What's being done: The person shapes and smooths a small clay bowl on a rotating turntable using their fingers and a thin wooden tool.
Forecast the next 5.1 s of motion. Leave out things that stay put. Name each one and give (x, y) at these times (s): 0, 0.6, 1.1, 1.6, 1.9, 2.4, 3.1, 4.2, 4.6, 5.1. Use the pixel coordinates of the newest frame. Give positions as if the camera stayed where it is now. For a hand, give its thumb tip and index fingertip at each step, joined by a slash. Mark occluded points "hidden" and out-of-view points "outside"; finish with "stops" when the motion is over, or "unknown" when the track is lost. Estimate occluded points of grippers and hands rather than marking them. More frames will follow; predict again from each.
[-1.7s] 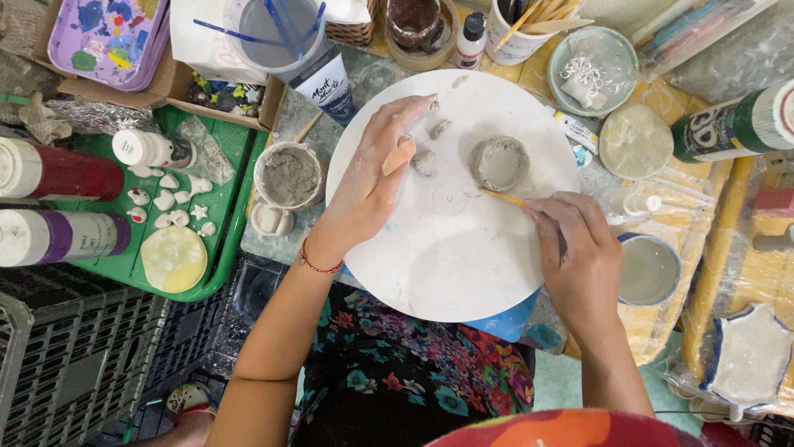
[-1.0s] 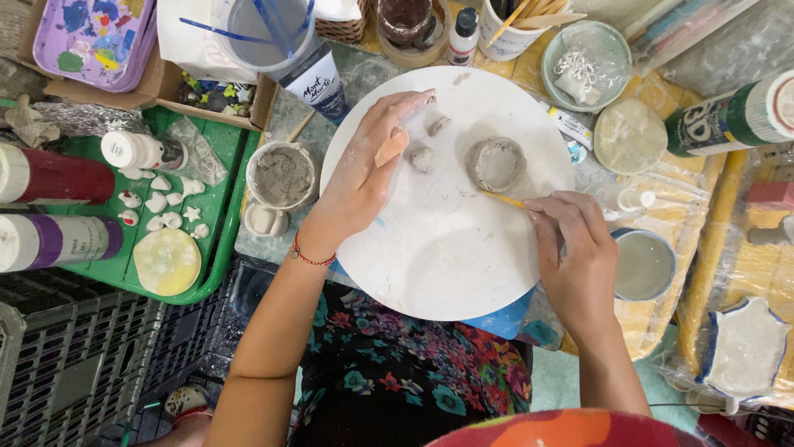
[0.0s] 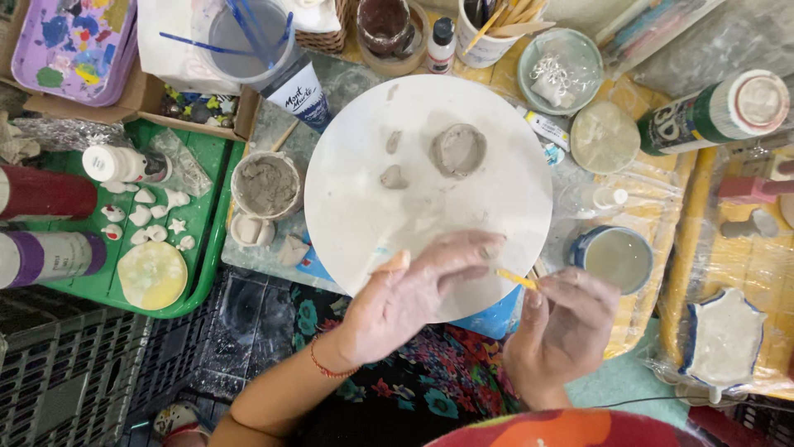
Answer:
thin yellow brush tool: (531, 284) (535, 293) (535, 289) (544, 328) (533, 313) (530, 306) (539, 314) (547, 315) (561, 309) (560, 315)
tiny clay piece: (491, 266) (517, 289) (514, 286) (511, 291) (516, 301) (518, 300) (525, 301) (519, 309) (513, 307) (523, 313)
left hand: (398, 254)/(480, 270) (427, 276)/(512, 304) (418, 276)/(512, 293) (426, 318)/(507, 284) (435, 327)/(511, 289) (423, 291)/(518, 305) (426, 289)/(517, 309) (423, 288)/(515, 317) (411, 292)/(509, 315) (434, 327)/(513, 313)
right hand: (537, 288)/(555, 285) (538, 293)/(556, 293) (539, 289)/(555, 291) (554, 329)/(561, 321) (550, 320)/(556, 313) (539, 311)/(551, 306) (546, 316)/(563, 321) (562, 313)/(570, 313) (579, 313)/(581, 311) (586, 316)/(590, 314)

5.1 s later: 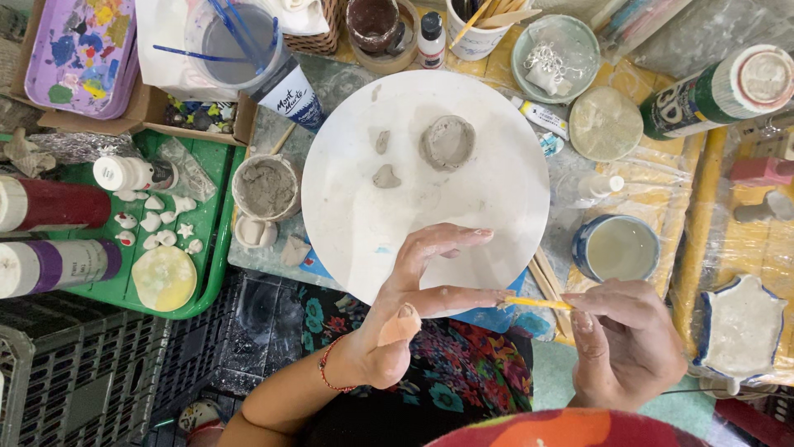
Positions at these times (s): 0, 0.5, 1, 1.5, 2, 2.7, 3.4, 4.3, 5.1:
thin yellow brush tool: (552, 304) (546, 309) (542, 304) (545, 303) (559, 307) (542, 302) (540, 303) (527, 298) (528, 302)
left hand: (409, 317)/(498, 303) (399, 270)/(502, 301) (424, 281)/(498, 278) (420, 280)/(500, 279) (415, 267)/(504, 288) (415, 262)/(501, 257) (408, 274)/(502, 298) (410, 267)/(497, 299) (417, 268)/(502, 303)
right hand: (578, 304)/(583, 302) (564, 304)/(580, 305) (556, 300)/(565, 301) (559, 297)/(565, 296) (576, 308)/(583, 309) (553, 305)/(569, 307) (559, 301)/(561, 300) (539, 294)/(551, 301) (540, 302)/(547, 296)

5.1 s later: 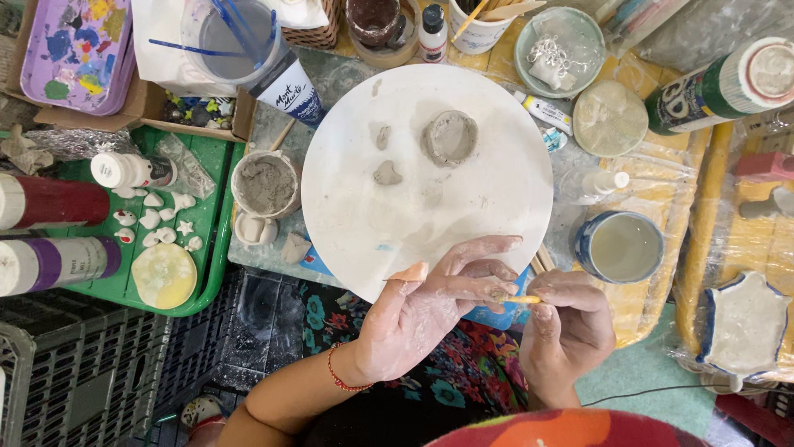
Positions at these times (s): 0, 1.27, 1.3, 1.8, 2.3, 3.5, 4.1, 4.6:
thin yellow brush tool: (528, 299) (517, 290) (517, 288) (522, 303) (534, 308) (691, 318) (658, 312) (574, 287)
tiny clay piece: (499, 294) (494, 289) (493, 289) (489, 283) (491, 281) (514, 226) (528, 242) (527, 248)
left hand: (417, 265)/(503, 300) (413, 262)/(500, 296) (412, 262)/(499, 296) (404, 258)/(492, 289) (399, 271)/(495, 290) (458, 252)/(516, 228) (468, 247)/(527, 240) (464, 243)/(526, 250)
right hand: (541, 299)/(548, 294) (526, 287)/(537, 283) (526, 287)/(537, 282) (532, 304)/(547, 303) (540, 312)/(562, 317) (685, 320)/(698, 324) (670, 314)/(670, 318) (591, 297)/(592, 292)

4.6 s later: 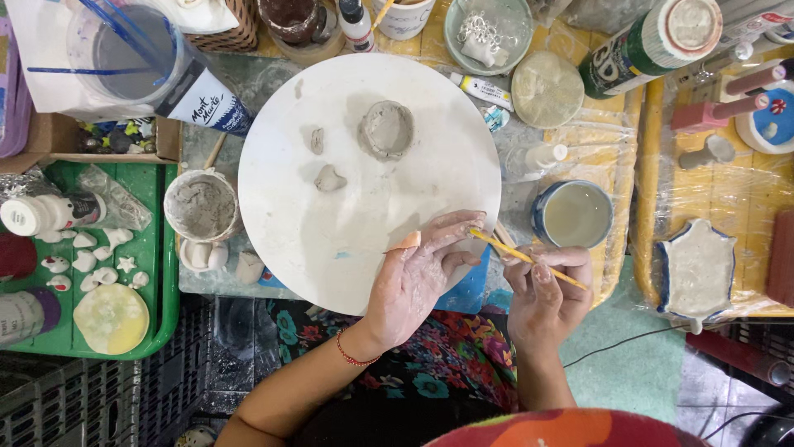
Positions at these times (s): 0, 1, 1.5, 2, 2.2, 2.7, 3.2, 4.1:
thin yellow brush tool: (528, 260) (528, 253) (516, 255) (523, 262) (506, 269) (515, 261) (516, 258) (533, 265)
right hand: (546, 266)/(547, 261) (547, 258)/(547, 256) (529, 256)/(532, 251) (541, 265)/(550, 259) (515, 267)/(525, 263) (529, 262)/(541, 254) (532, 259)/(538, 255) (551, 269)/(556, 263)

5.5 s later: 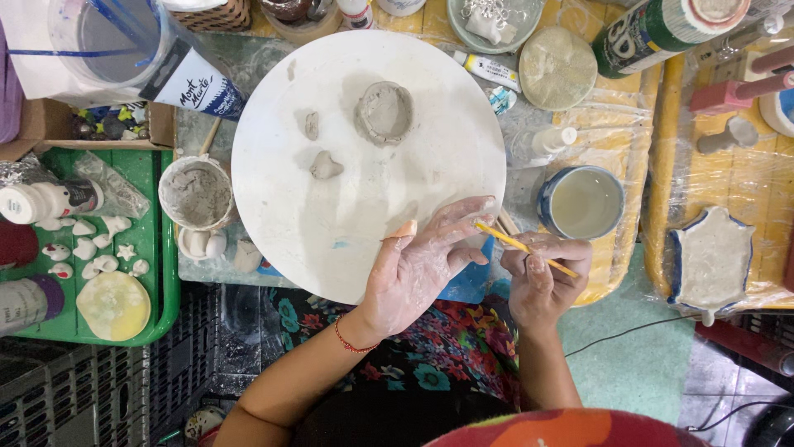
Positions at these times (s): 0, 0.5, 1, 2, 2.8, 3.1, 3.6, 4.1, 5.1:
thin yellow brush tool: (526, 250) (529, 258) (519, 270) (564, 272) (561, 276) (561, 272) (579, 276) (561, 275) (565, 263)
tiny clay piece: (480, 222) (480, 229) (474, 230) (489, 279) (486, 268) stops
left hand: (407, 223)/(482, 230) (405, 226)/(484, 235) (401, 221)/(478, 234) (420, 258)/(480, 268) (419, 238)/(482, 241) (415, 231)/(483, 249) (409, 231)/(476, 268) (409, 231)/(479, 266) (414, 234)/(481, 247)
right hand: (540, 247)/(551, 241) (542, 265)/(551, 259) (525, 277)/(537, 272) (598, 263)/(595, 261) (589, 272)/(593, 266) (584, 270)/(594, 256) (602, 276)/(608, 270) (582, 274)/(593, 263) (604, 258)/(599, 262)

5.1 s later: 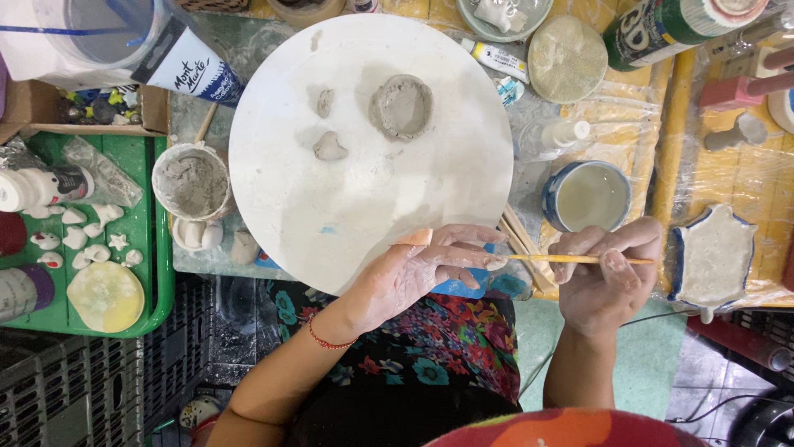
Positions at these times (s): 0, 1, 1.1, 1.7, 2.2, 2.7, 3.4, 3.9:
thin yellow brush tool: (573, 258) (556, 266) (552, 261) (571, 260) (474, 199) (444, 164) (455, 169) (453, 177)
white round turntable: (371, 156) (371, 156) (371, 156) (371, 156) (360, 157) stops
tiny clay piece: (494, 263) (490, 256) (489, 254) (483, 248) (426, 188) (403, 152) hidden hidden
left hand: (420, 226)/(489, 241) (415, 220)/(476, 257) (414, 216)/(475, 257) (412, 222)/(476, 245) (361, 240)/(404, 222) (346, 233)/(394, 220) stops
right hand: (614, 254)/(607, 258) (582, 266)/(586, 261) (576, 263)/(586, 251) (596, 261)/(601, 256) (493, 211)/(492, 201) (456, 175)/(458, 164) (470, 181)/(468, 166) (465, 186)/(463, 174)

